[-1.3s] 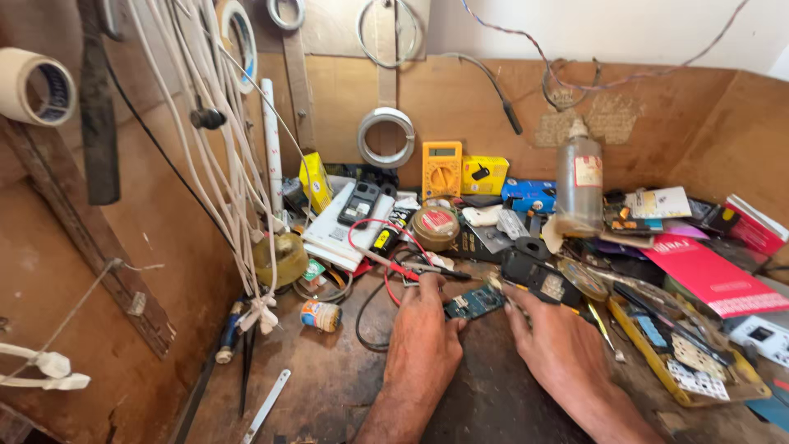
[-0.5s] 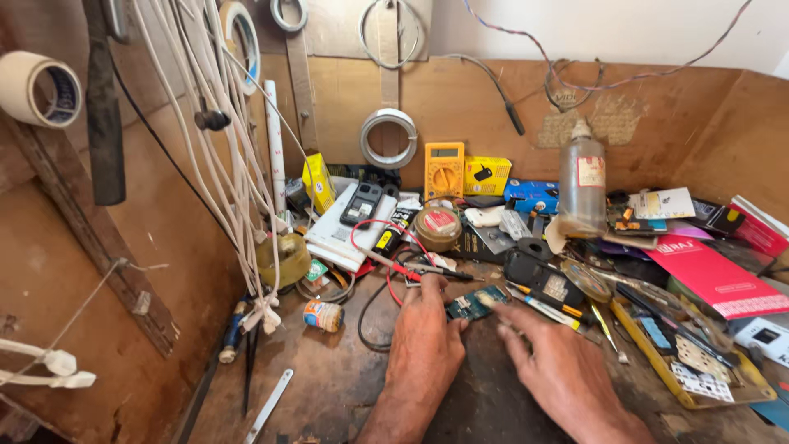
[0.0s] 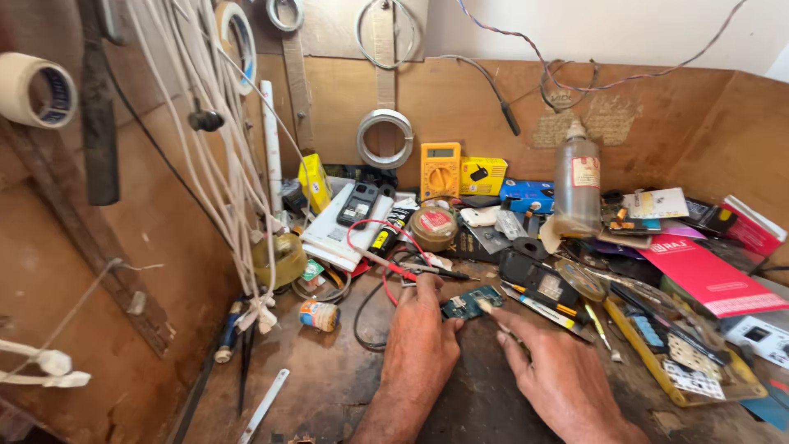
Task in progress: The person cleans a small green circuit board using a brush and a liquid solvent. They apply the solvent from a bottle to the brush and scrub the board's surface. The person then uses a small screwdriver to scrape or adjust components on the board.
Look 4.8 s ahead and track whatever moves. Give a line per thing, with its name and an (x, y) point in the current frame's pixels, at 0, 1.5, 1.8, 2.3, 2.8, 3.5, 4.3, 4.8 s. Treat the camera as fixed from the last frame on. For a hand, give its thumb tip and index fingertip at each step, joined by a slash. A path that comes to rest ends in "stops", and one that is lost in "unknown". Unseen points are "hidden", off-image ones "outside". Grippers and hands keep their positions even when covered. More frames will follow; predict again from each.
small cleaning brush: (508, 331) (498, 318) (506, 305) (509, 305) (517, 315) (515, 316) (497, 324) (510, 309)
right hand: (505, 332)/(498, 303) (493, 320)/(491, 299) (497, 317)/(493, 295) (500, 324)/(497, 300) (510, 332)/(502, 304) (503, 330)/(498, 306) (505, 325)/(505, 306) (504, 323)/(501, 301)

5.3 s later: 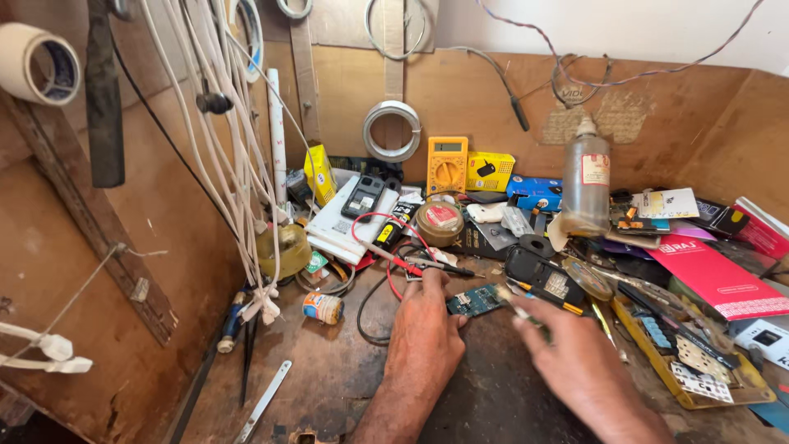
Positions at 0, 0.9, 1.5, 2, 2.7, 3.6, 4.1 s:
small cleaning brush: (526, 316) (504, 318) (519, 320) (516, 321) (513, 318) (519, 304) (521, 310)
right hand: (517, 323)/(519, 303) (502, 324)/(498, 301) (512, 335)/(506, 309) (505, 329)/(500, 302) (501, 328)/(496, 298) (511, 323)/(510, 300) (515, 327)/(511, 304)

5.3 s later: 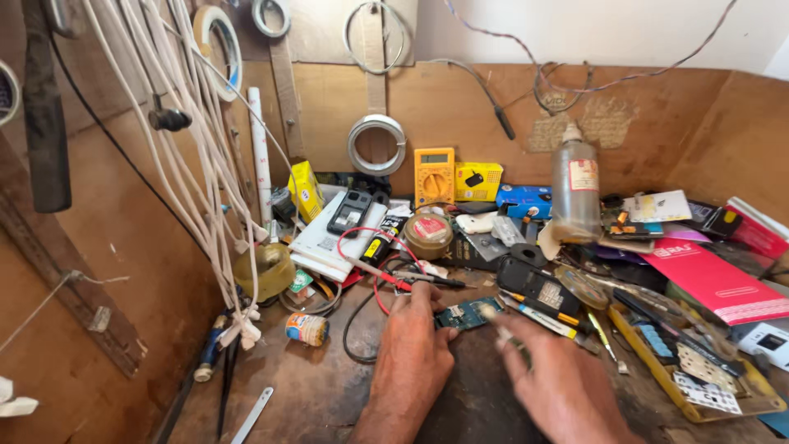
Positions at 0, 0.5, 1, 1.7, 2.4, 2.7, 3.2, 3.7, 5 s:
small cleaning brush: (509, 337) (511, 334) (520, 322) (506, 335) (487, 337) (509, 330) (509, 318) (516, 332) (511, 328)
right hand: (503, 344)/(497, 319) (501, 346)/(494, 317) (507, 341)/(504, 317) (496, 339)/(492, 315) (489, 337)/(482, 311) (494, 334)/(491, 311) (495, 334)/(488, 308) (507, 350)/(500, 319) (496, 332)/(495, 310)

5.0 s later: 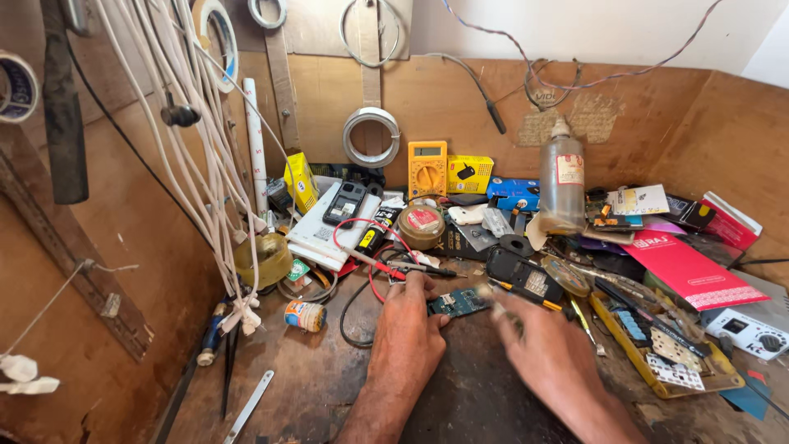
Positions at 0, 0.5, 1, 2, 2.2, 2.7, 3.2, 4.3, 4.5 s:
small green circuit board: (457, 303) (458, 303) (459, 305) (457, 305) (458, 303) (460, 305) (457, 307) (474, 293) (476, 294)
small cleaning brush: (504, 313) (504, 310) (505, 311) (504, 323) (510, 319) (496, 329) (487, 321) (539, 284) (542, 284)
left hand: (442, 320)/(428, 288) (441, 319)/(428, 288) (442, 320)/(427, 288) (442, 322)/(430, 288) (442, 321)/(429, 288) (440, 321)/(428, 289) (442, 322)/(428, 291) (472, 308)/(455, 277) (468, 304)/(453, 271)
right hand: (490, 316)/(489, 296) (488, 318)/(486, 296) (492, 323)/(488, 301) (496, 337)/(489, 307) (497, 332)/(490, 304) (494, 334)/(490, 307) (487, 328)/(483, 307) (534, 295)/(546, 291) (536, 294)/(549, 288)

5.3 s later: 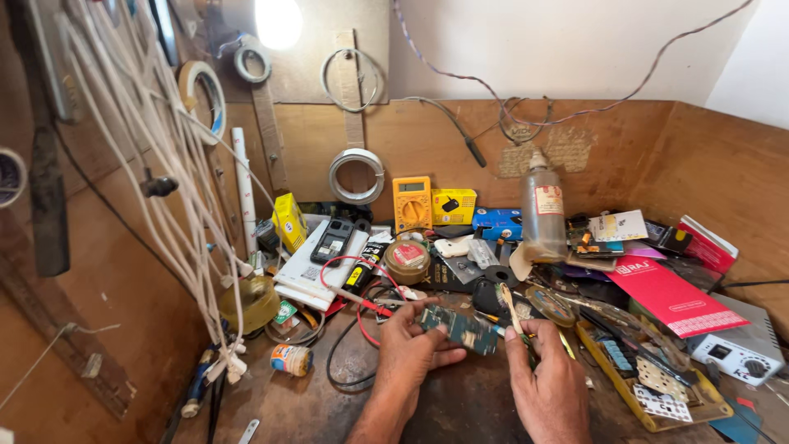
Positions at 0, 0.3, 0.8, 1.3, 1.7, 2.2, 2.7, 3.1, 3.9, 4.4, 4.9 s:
small green circuit board: (459, 331) (462, 340) (459, 334) (451, 326) (462, 331) (451, 327) (451, 333) (450, 328) (442, 321) (447, 323) (449, 314)
small cleaning brush: (517, 321) (502, 327) (445, 346) (439, 354) (452, 364) (441, 338) (460, 368) (460, 361) (446, 327) (441, 353) (424, 325)
left hand: (444, 327)/(438, 302) (433, 328)/(433, 315) (428, 328)/(435, 316) (423, 325)/(426, 311) (421, 330)/(417, 309) (422, 327)/(420, 308) (422, 328)/(414, 303) (423, 326)/(411, 300) stops
right hand: (511, 334)/(524, 330) (499, 339)/(512, 331) (447, 360)/(443, 326) (439, 362)/(432, 327) (444, 364)/(438, 331) (447, 355)/(441, 326) (457, 368)/(448, 333) (454, 366)/(446, 332) (452, 350)/(449, 322) (442, 362)/(432, 325) (439, 353)/(432, 324)

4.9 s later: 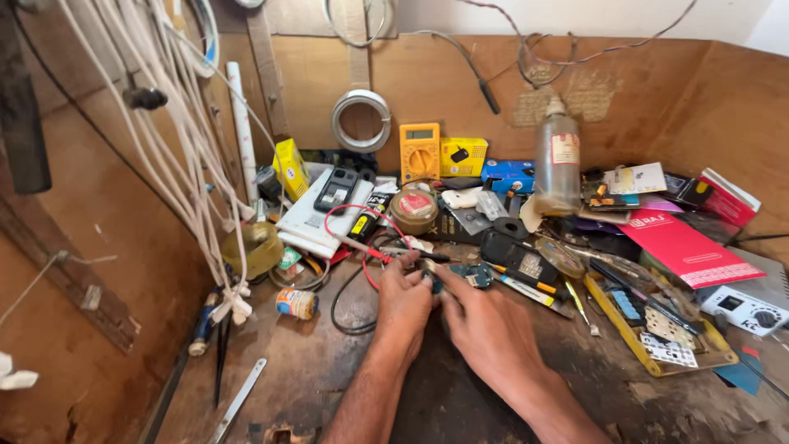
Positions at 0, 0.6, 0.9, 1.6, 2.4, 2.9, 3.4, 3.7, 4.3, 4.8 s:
small cleaning brush: (439, 284) (454, 308) (452, 311) (473, 316) (468, 297) (443, 298) (438, 304) (461, 289) (464, 305) (501, 295)
right hand: (453, 312)/(447, 283) (452, 311)/(446, 278) (451, 314)/(441, 278) (462, 316)/(458, 282) (466, 314)/(460, 281) (449, 311)/(445, 275) (454, 311)/(446, 276) (456, 307)/(453, 277) (471, 315)/(463, 275) (495, 310)/(498, 275)

